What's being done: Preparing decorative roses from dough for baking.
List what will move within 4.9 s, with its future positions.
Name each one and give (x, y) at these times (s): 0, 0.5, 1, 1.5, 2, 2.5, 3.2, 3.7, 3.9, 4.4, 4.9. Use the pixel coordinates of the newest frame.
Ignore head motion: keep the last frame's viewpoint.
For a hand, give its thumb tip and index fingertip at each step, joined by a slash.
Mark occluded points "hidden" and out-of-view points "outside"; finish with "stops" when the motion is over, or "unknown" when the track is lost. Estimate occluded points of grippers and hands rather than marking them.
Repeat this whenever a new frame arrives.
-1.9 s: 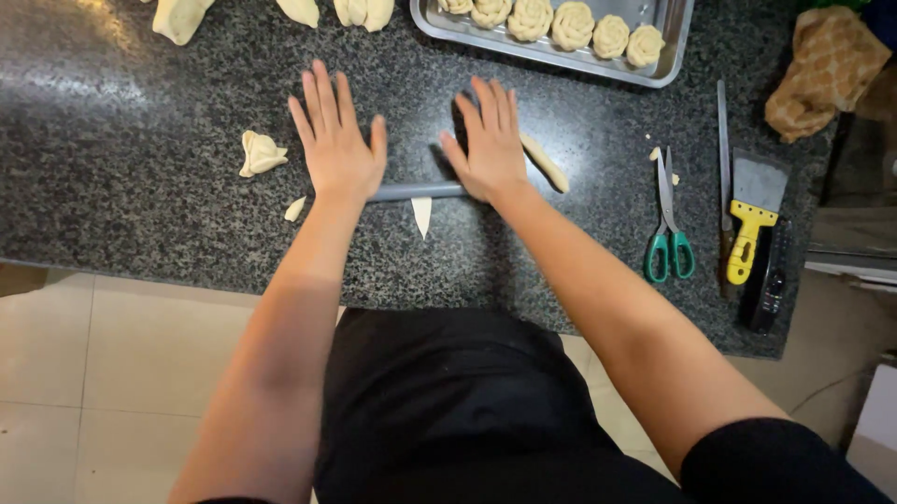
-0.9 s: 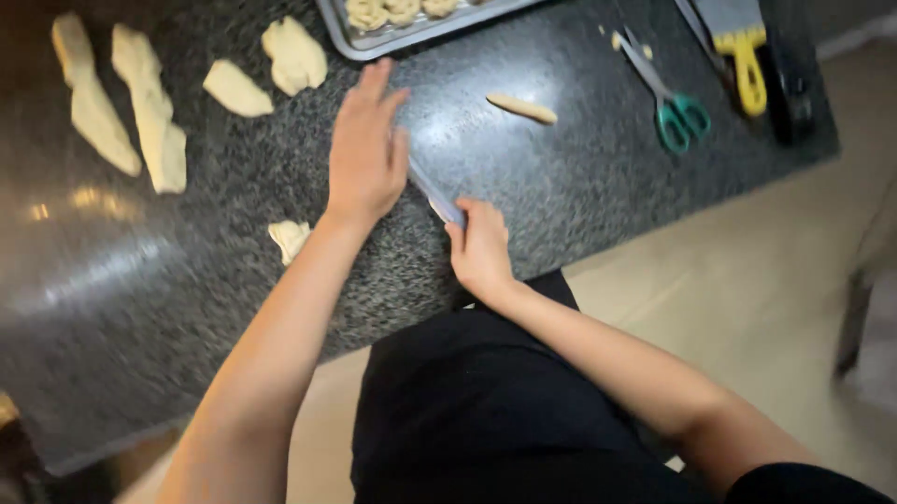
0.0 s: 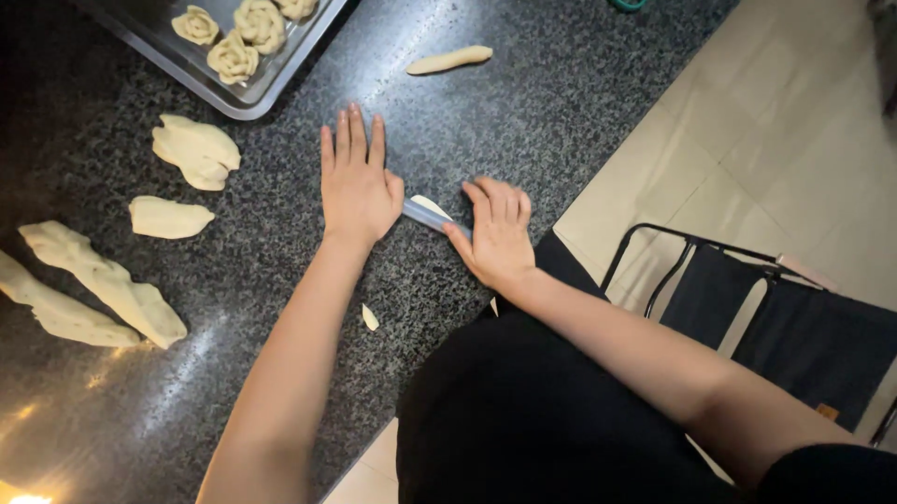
gray rolling pin: (425, 216) (442, 210) (451, 160) (423, 181) (432, 217) (429, 195) (424, 202) (436, 226) (440, 229) (443, 236) (459, 218)
flat dough petal: (430, 206) (430, 206) (430, 206) (438, 232) (434, 213) (434, 213) (434, 213) (434, 213) (442, 225) (441, 232) (444, 215)
left hand: (391, 172)/(377, 117) (400, 134)/(364, 77) (384, 233)/(350, 212) (444, 272)/(435, 246) (396, 176)/(370, 135) (401, 160)/(380, 108) (400, 157)/(382, 97) (393, 187)/(375, 135) (392, 194)/(376, 143) (390, 200)/(373, 153) (412, 156)/(388, 102)
right hand: (447, 228)/(469, 185) (480, 171)/(492, 146) (496, 193)/(494, 164) (472, 211)/(468, 184) (465, 238)/(460, 210) (454, 218)/(473, 173) (451, 213)/(477, 162) (445, 244)/(473, 194) (444, 255)/(471, 202) (443, 255)/(471, 202) (459, 220)/(498, 159)

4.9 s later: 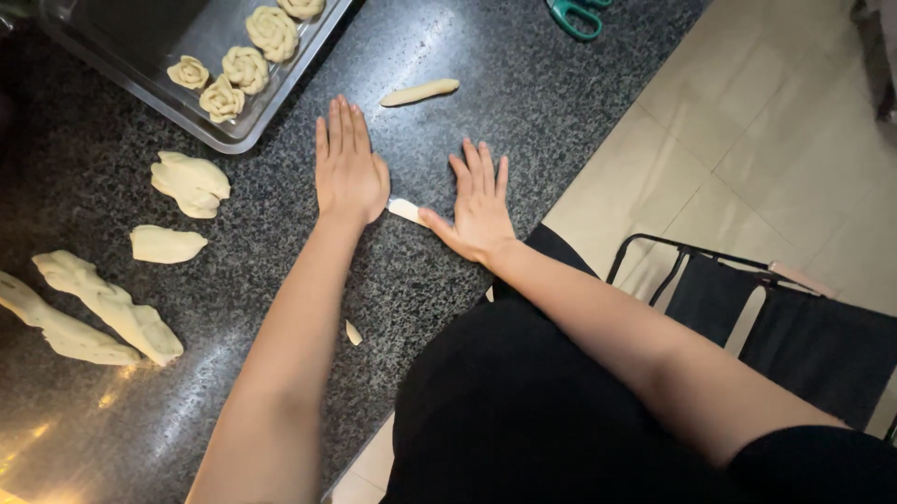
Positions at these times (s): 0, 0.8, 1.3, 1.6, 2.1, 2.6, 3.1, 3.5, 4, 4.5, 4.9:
gray rolling pin: (409, 211) (409, 212) (408, 202) (408, 192) (424, 160) (497, 73) outside (497, 27) stops
flat dough petal: (405, 210) (418, 211) (424, 202) (443, 183) (455, 167) (451, 198) (459, 236) (451, 247) (482, 172) (477, 182) (476, 180)
dough rose: (304, 315) (304, 315) (304, 315) (304, 315) (304, 315) (304, 315) (304, 315) (304, 315) (315, 300) (335, 296) (339, 296)
left hand: (376, 155)/(350, 105) (370, 173)/(342, 129) (398, 245)/(378, 238) (440, 204)/(426, 193) (439, 192)/(442, 179) (425, 214)/(425, 194) (453, 242)/(433, 225) (453, 256)/(432, 236) (321, 330)/(282, 341) (355, 313)/(317, 320) (355, 314)/(334, 308)
right hand: (422, 214)/(457, 154) (423, 235)/(450, 174) (455, 217)/(457, 197) (483, 205)/(478, 180) (498, 153)/(492, 177) (533, 89)/(521, 114) (508, 86)/(524, 40) (443, 228)/(435, 246) (475, 158)/(459, 165) (478, 164)/(456, 172) (482, 165)/(456, 168)

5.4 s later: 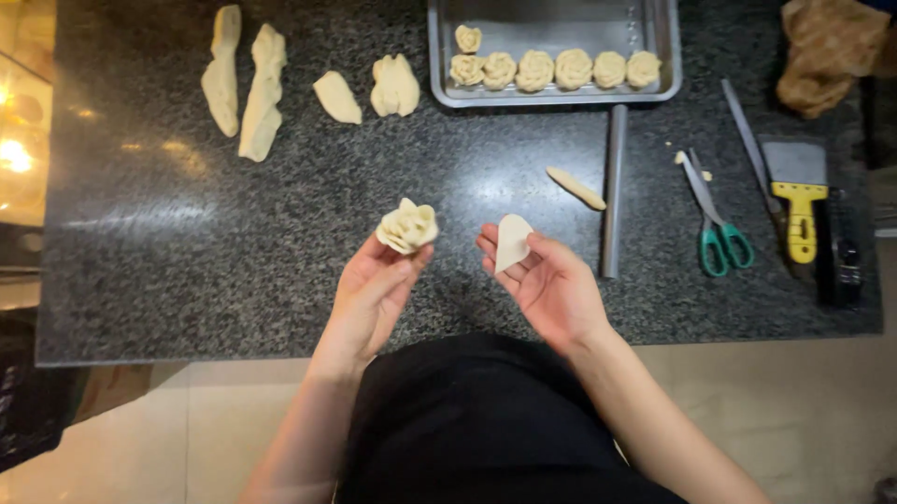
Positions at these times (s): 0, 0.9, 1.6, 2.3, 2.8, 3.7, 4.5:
flat dough petal: (512, 241) (570, 222) (563, 229) (563, 242) (546, 229) (539, 237) (529, 233)
dough rose: (406, 227) (480, 212) (505, 232) (518, 245) (507, 232) (503, 236) (490, 232)
left hand: (413, 263)/(407, 217) (473, 241)/(488, 202) (510, 261)/(504, 215) (520, 274)/(515, 230) (505, 263)/(503, 216) (506, 269)/(489, 219) (496, 264)/(476, 220)
right hand: (533, 236)/(502, 224) (595, 280)/(577, 198) (572, 296)/(576, 209) (582, 340)/(587, 228) (571, 299)/(581, 213) (562, 256)/(534, 245) (526, 269)/(523, 252)

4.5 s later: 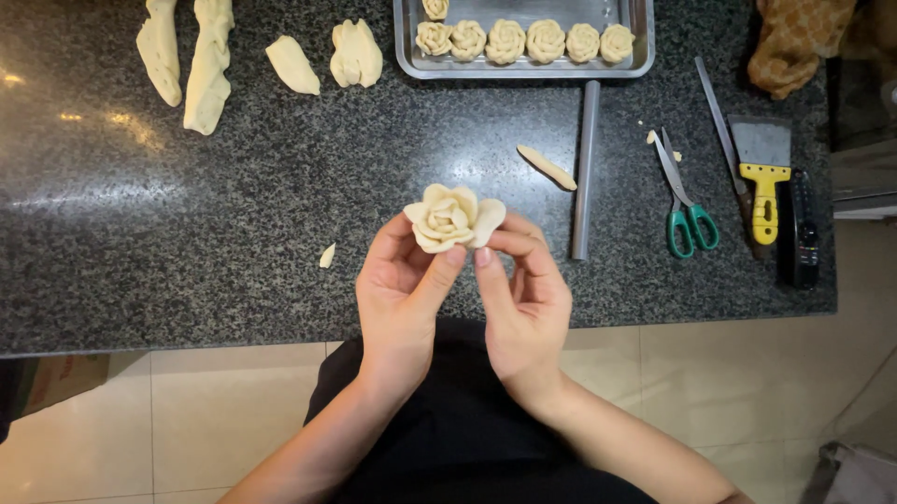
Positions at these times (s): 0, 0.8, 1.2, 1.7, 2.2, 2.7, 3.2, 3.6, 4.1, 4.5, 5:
gray rolling pin: (586, 169) (586, 169) (586, 169) (586, 169) (586, 169) (586, 169) (586, 169) (586, 169) (581, 152) (618, 164) (639, 180)
flat dough petal: (488, 220) (491, 245) (478, 248) (466, 247) (457, 241) (425, 233) hidden hidden hidden hidden hidden
dough rose: (450, 218) (457, 245) (446, 251) (443, 252) (433, 248) (409, 241) (302, 199) (299, 211) stops
small dough scrap: (327, 256) (327, 256) (327, 256) (327, 256) (327, 256) (327, 256) (327, 256) (327, 256) (327, 244) (338, 249) (347, 253)
green-handled scissors: (680, 200) (680, 200) (680, 200) (680, 200) (680, 200) (680, 200) (680, 200) (680, 200) (680, 200) (680, 200) (704, 181)
left hand: (453, 252)/(433, 206) (454, 288)/(440, 219) (450, 287)/(427, 227) (440, 285)/(405, 204) (434, 279)/(397, 199) (408, 268)/(367, 190) (301, 215)/(267, 173) (298, 225)/(265, 184) (332, 249)/(317, 238) (377, 236)/(372, 228) (532, 175)/(536, 167)
right hand: (485, 257)/(481, 239) (483, 280)/(500, 234) (477, 278)/(478, 242) (476, 264)/(472, 243) (491, 253)/(489, 218) (469, 245)/(475, 213) (513, 237)/(509, 226) (504, 242)/(500, 232) (562, 206)/(583, 191) (598, 220)/(624, 202) (704, 210)/(711, 196)

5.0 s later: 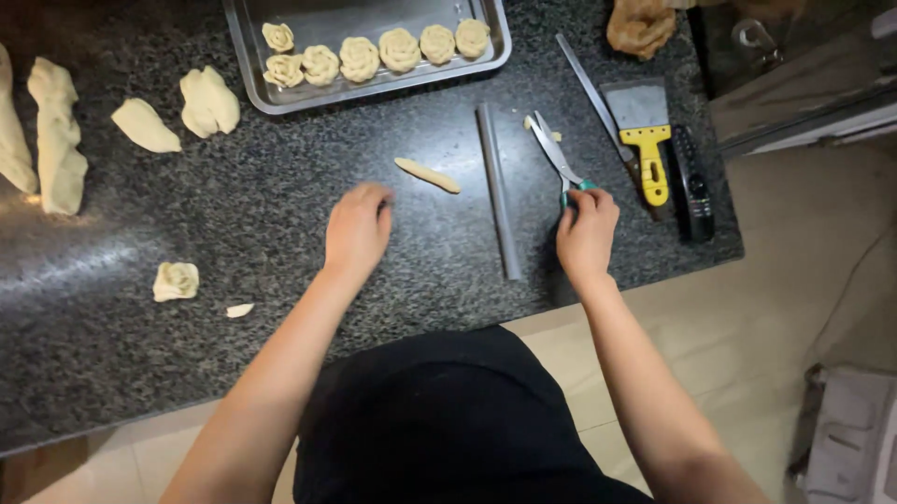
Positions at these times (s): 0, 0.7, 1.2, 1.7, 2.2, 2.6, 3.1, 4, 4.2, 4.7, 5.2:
gray rolling pin: (499, 190) (499, 190) (536, 178) (590, 144) (590, 144) (590, 144) (590, 144) (471, 167) (372, 216) (325, 268) (287, 275)
green-handled scissors: (568, 176) (571, 201) (580, 191) (521, 189) (519, 189) (552, 213) (558, 197) (526, 228) stops
flat dough petal: hidden hidden hidden hidden hidden (495, 185) (496, 193) (339, 285) (331, 282) (315, 281) (318, 270)
left hand: (384, 209)/(387, 200) (463, 176)/(467, 168) (518, 226)/(517, 202) (455, 195)/(468, 158) (453, 201)/(467, 160) (456, 195)/(469, 161) (485, 188)/(492, 186) (329, 293)/(312, 284) (333, 285)/(324, 273) (314, 268)/(308, 270) (257, 219)/(257, 195)
right hand: (569, 207)/(573, 192) (589, 221)/(589, 191) (591, 225)/(593, 194) (544, 219)/(540, 187) (548, 213)/(533, 192) (576, 239)/(565, 213) (577, 223)/(577, 205) (481, 234)/(492, 209) (388, 275)/(398, 248) (351, 318)/(360, 297) (310, 306)/(318, 283)

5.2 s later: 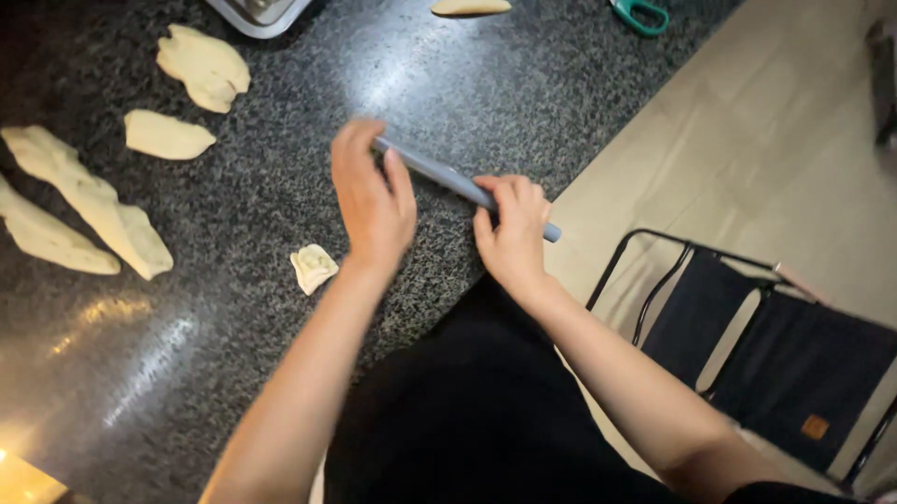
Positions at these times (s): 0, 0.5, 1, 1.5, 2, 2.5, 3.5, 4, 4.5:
gray rolling pin: (462, 186) (461, 180) (457, 166) (466, 149) (468, 170) (462, 189) (473, 162) (465, 175) (453, 167)
flat dough petal: (456, 177) (452, 165) (452, 165) (456, 145) (455, 155) (455, 155) (475, 149) (469, 140) (469, 140)
left hand: (390, 151)/(374, 125) (430, 120)/(421, 68) (438, 94)/(432, 27) (451, 63)/outside (422, 115)/(421, 41) (408, 141)/(402, 73) (441, 92)/(424, 12) (416, 126)/(400, 47) (365, 151)/(331, 91)
right hand: (483, 210)/(481, 182) (464, 188)/(490, 156) (485, 148)/(516, 118) (493, 116)/(534, 86) (474, 157)/(517, 118) (471, 191)/(510, 154) (501, 138)/(543, 89) (474, 176)/(517, 123) (469, 205)/(488, 158)

